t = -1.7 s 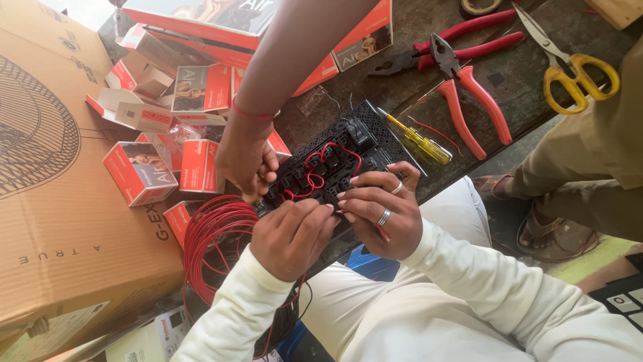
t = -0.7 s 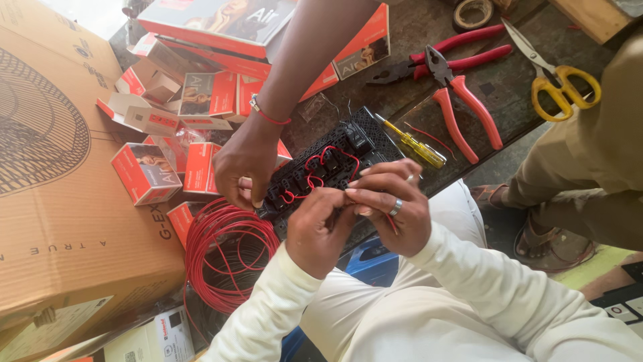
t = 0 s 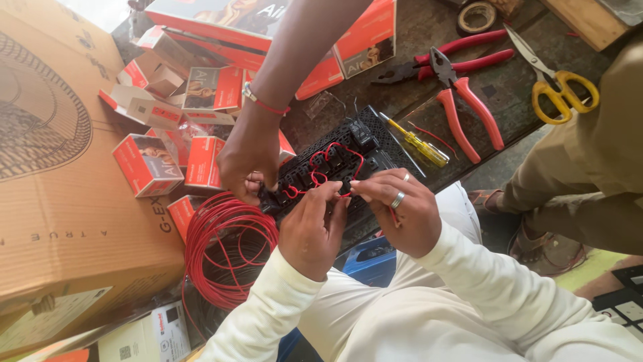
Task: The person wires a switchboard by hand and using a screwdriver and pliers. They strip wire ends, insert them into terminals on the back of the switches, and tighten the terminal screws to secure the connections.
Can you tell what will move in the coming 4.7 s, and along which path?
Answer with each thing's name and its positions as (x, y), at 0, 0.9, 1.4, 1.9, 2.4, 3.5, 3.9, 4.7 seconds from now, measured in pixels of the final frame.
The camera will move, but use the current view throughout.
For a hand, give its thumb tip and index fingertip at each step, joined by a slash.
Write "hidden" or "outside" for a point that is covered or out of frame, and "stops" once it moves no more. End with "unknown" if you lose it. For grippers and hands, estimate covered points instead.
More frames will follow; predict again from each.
short red wire piece: (378, 205) (359, 213) (362, 213) (363, 212) (366, 217) (376, 283) (376, 282) (384, 263)
left hand: (344, 202)/(336, 183) (338, 212)/(330, 210) (338, 212)/(332, 210) (336, 217)/(335, 211) (337, 203)/(334, 196) (365, 282)/(369, 290) (365, 288)/(368, 295) (366, 274)/(369, 277)
right hand: (368, 197)/(357, 183) (351, 211)/(343, 206) (349, 213)/(343, 202) (356, 209)/(345, 208) (351, 223)/(340, 209) (376, 281)/(380, 275) (377, 278)/(380, 277) (374, 270)/(375, 260)

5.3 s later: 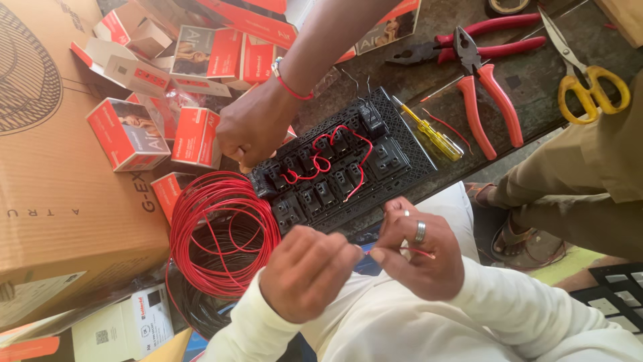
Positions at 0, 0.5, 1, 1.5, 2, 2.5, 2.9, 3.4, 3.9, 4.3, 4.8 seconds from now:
short red wire piece: (402, 249) (373, 203) (378, 202) (382, 202) (381, 205) (384, 207) (380, 204) (378, 203) (380, 204) stops
left hand: (348, 265)/(352, 244) (339, 198)/(336, 190) (335, 206)/(341, 186) (336, 201)/(343, 185) (340, 203)/(349, 186) (336, 206)/(346, 185) (341, 205)/(347, 187) (341, 202)/(345, 187) (343, 197)/(348, 189) (346, 197)/(350, 189) (341, 195)/(349, 185)
right hand: (377, 251)/(391, 253) (358, 200)/(364, 198) (354, 197)/(360, 192) (354, 196)/(360, 189) (355, 197)/(359, 193) (354, 196)/(361, 193) (355, 205)/(359, 196) (351, 203)/(358, 195) (354, 201)/(358, 195) (356, 198)/(360, 195) (357, 195)/(360, 194)

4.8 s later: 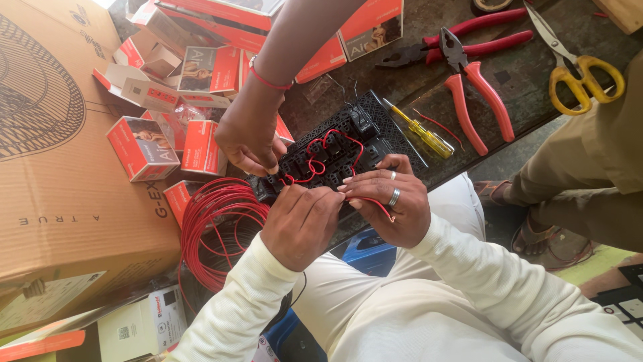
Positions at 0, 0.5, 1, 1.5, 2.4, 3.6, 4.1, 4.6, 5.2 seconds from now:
short red wire piece: (372, 202) (368, 209) (364, 213) (368, 212) (372, 202) (362, 199) stops

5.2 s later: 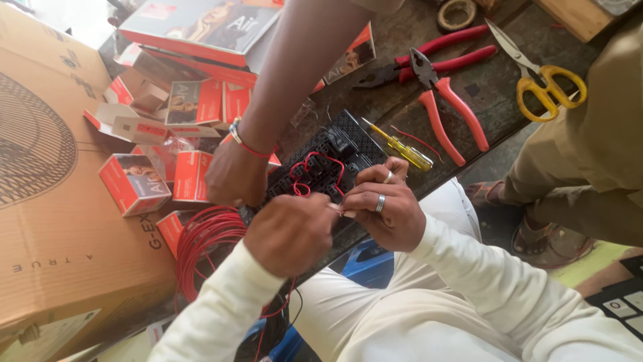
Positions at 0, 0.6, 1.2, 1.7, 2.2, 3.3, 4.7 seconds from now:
left hand: (330, 218)/(334, 210) (327, 213)/(332, 225) (324, 228)/(331, 218) (325, 215)/(330, 229) (332, 231)/(331, 225) (335, 231)/(333, 226) (324, 223)/(329, 223)

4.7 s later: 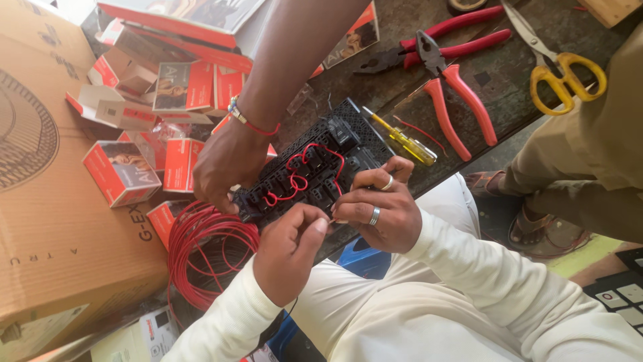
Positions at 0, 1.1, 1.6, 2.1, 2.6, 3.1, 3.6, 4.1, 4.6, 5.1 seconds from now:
short red wire piece: (338, 221) (345, 221) (346, 212) (365, 189) (359, 189) (364, 195) (361, 194) (361, 189) (360, 186) (366, 189)
left hand: (320, 225)/(325, 225) (338, 226)/(333, 222) (337, 214)/(338, 208) (358, 215)/(356, 197) (361, 204)/(354, 192) (364, 203)/(359, 193) (364, 202)/(358, 189) (369, 200)/(360, 190) stops
right hand: (345, 215)/(341, 219) (358, 227)/(343, 214) (352, 221)/(347, 210) (367, 196)/(362, 191) (369, 190)/(367, 199) (440, 142)/(443, 129) (370, 198)/(366, 186) (367, 190)/(368, 182) (365, 188)/(368, 183) (433, 122)/(457, 106)

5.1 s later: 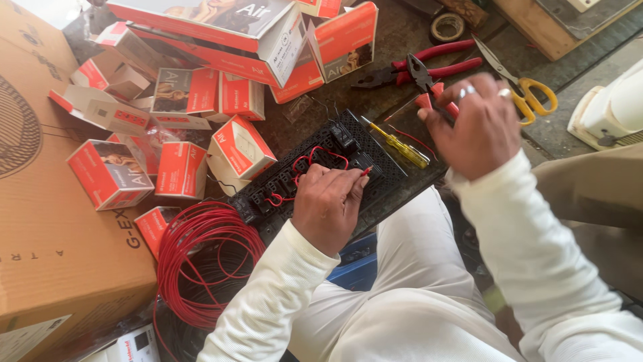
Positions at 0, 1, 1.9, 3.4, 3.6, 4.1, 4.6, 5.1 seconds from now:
pliers with coral-pink handles: (433, 102) (460, 177) (441, 171) (417, 182) (410, 187) (427, 176) (458, 114) (441, 115)
right hand: (416, 117)/(433, 106) (476, 181)/(460, 171) (464, 183)/(462, 173) (426, 198)/(461, 192) (418, 207)/(455, 197) (446, 187)/(478, 176) (457, 131)/(486, 116) (386, 179)/(383, 162)

